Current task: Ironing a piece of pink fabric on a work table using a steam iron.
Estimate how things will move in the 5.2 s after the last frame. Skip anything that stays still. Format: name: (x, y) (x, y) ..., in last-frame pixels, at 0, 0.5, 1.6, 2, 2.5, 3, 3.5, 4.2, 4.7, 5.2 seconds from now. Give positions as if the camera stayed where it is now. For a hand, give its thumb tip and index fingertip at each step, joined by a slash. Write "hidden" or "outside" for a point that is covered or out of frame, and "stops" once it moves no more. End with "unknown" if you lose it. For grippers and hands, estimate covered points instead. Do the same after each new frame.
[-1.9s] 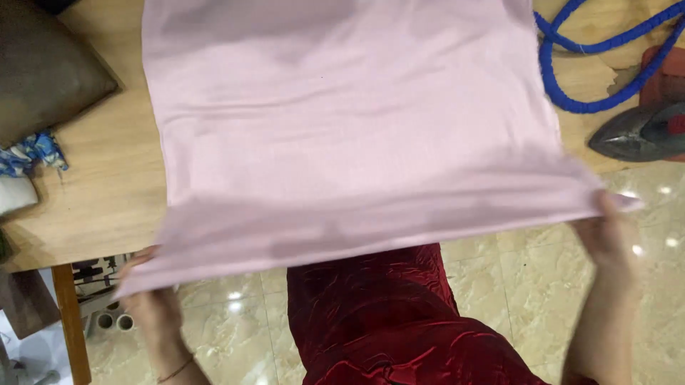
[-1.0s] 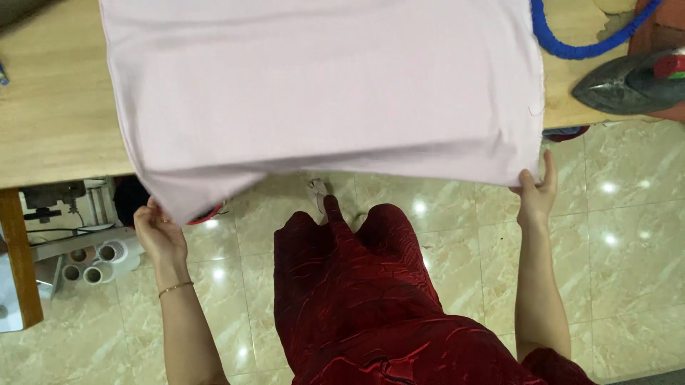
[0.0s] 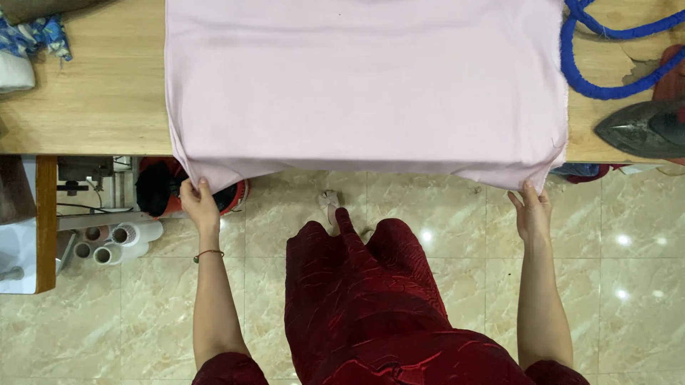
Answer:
pink fabric: (366, 59) (364, 88) (359, 101) (345, 103) (342, 61) (335, 62) (336, 56) (342, 53) (336, 53) (336, 53)
blue steam hose: (605, 59) (605, 59) (605, 59) (605, 59) (639, 15) outside outside outside outside outside
left hand: (200, 180)/(197, 179) (165, 189)/(155, 187) (136, 201)/(139, 199) (169, 216)/(166, 215) (371, 114)/(365, 78) (405, 98)/(400, 62) (449, 93)/(437, 57) (446, 95)/(435, 60) (450, 90)/(438, 55) (442, 102)/(432, 65)
right hand: (527, 178)/(527, 179) (553, 197)/(558, 204) (584, 230)/(583, 234) (530, 235)/(527, 237) (545, 61)/(546, 46) outside outside outside outside (625, 54)/(628, 19)

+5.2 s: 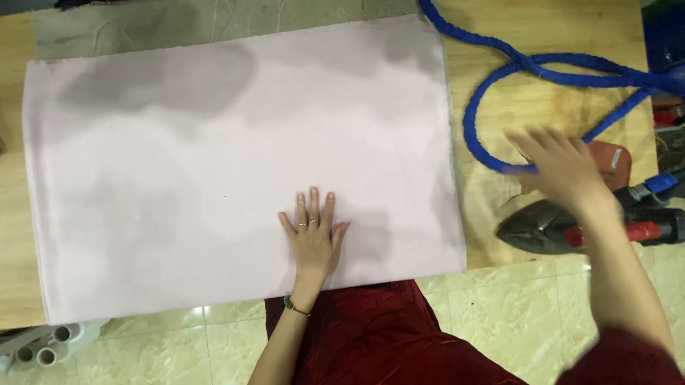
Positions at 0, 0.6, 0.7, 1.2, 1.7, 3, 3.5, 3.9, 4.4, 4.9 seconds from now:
steam iron: (573, 228) (522, 230) (489, 217) (399, 160) (431, 62) (427, 88) (392, 158) (372, 80) (371, 78) (402, 65)
blue steam hose: (546, 73) (555, 99) (555, 106) (521, 108) (571, 103) (576, 110) (521, 115) (536, 96) (531, 93) (555, 102)
left hand: (348, 223)/(332, 193) (365, 248)/(356, 215) (364, 250)/(356, 217) (347, 253)/(344, 219) (345, 252)/(342, 216) (346, 258)/(342, 224) (348, 261)/(348, 226) (345, 259)/(338, 222) stops
right hand: (514, 172)/(514, 135) (534, 221)/(544, 201) (491, 209)/(505, 181) (380, 127)/(411, 120) outside/(453, 22) (422, 31)/(447, 40) (375, 122)/(407, 115) (352, 24)/(384, 44) (350, 25)/(377, 35) (388, 0)/(421, 14)

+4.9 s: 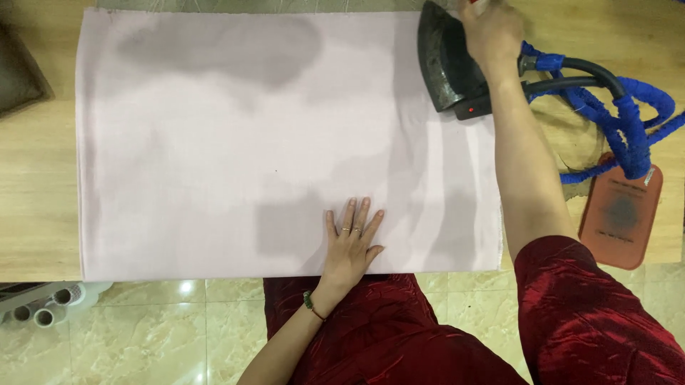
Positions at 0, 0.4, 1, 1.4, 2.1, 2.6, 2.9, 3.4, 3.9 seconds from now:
steam iron: (458, 62) (482, 96) (494, 57) (473, 126) (425, 173) (407, 82) (409, 72) stops
blue steam hose: (610, 115) (614, 128) (623, 123) (607, 134) (576, 124) (597, 103) (598, 92) (579, 87) (561, 83)
right hand: outside/(488, 13) (494, 39)/(514, 58) outside/(530, 17) (473, 78)/(499, 88) (410, 163)/(437, 158) (387, 37)/(425, 41) (388, 24)/(422, 31) unknown

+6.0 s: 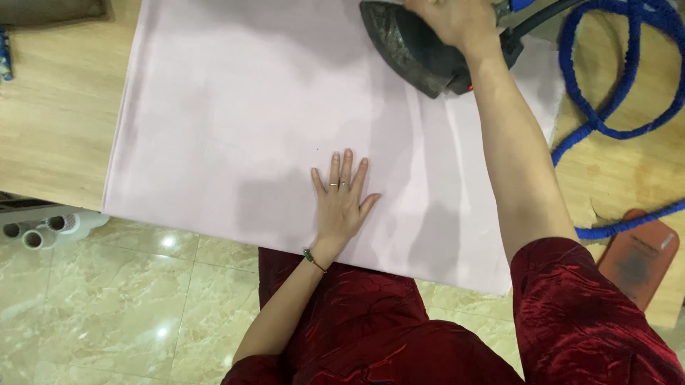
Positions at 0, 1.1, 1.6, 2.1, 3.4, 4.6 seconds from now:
steam iron: (420, 47) (373, 57) hidden hidden (323, 66) (315, 19)
blue steam hose: (610, 102) (584, 103) hidden hidden (524, 101) (497, 57)
left hand: (379, 194)/(366, 159) (364, 201)/(347, 167) (359, 205)/(341, 167) (358, 207)/(342, 171) (228, 120)/(226, 106) outside
right hand: outside (348, 6)/outside unknown

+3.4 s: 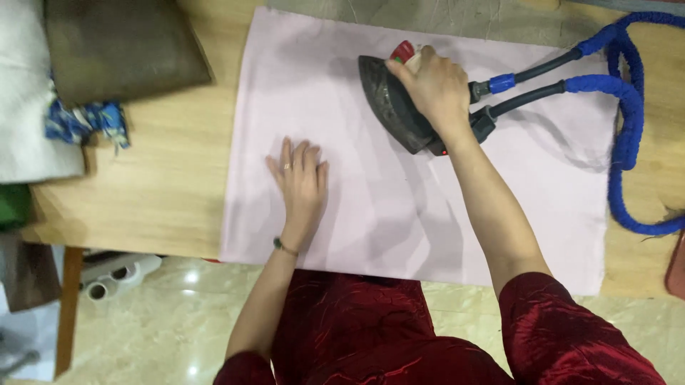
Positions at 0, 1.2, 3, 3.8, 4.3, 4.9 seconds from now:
steam iron: (407, 104) (396, 64) (470, 56) (388, 160) (288, 172) (281, 201)
blue steam hose: (626, 118) (598, 83) (628, 116) (588, 101) (489, 93) (468, 96)
left hand: (323, 162)/(320, 150) (246, 20)/(250, 13) (359, 202)/(338, 164) (346, 218)/(340, 210) (323, 243)/(318, 245) (314, 255)/(311, 254)
right hand: (387, 63)/(425, 70) (378, 20)/(407, 29) (467, 15)/(497, 21) (370, 173)/(396, 152) (260, 178)/(288, 159) (255, 217)/(285, 195)

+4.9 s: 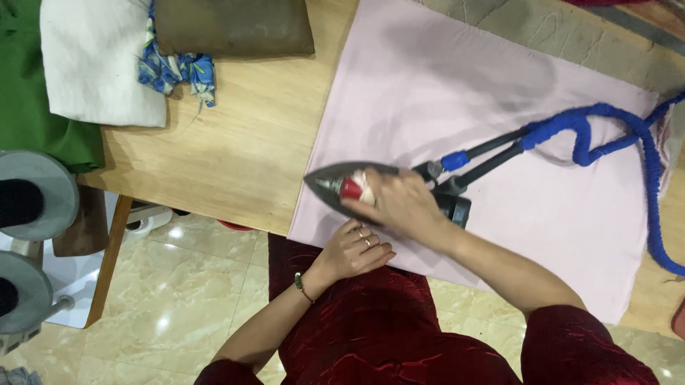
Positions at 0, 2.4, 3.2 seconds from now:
steam iron: (369, 192) (417, 28) (401, 70)
blue steam hose: (615, 134) (626, 75) (640, 101)
left hand: (393, 251)/(386, 248) (384, 217)/(378, 221) (392, 224)/(388, 224)
right hand: (344, 204)/(371, 186) outside (385, 14)/(418, 31)

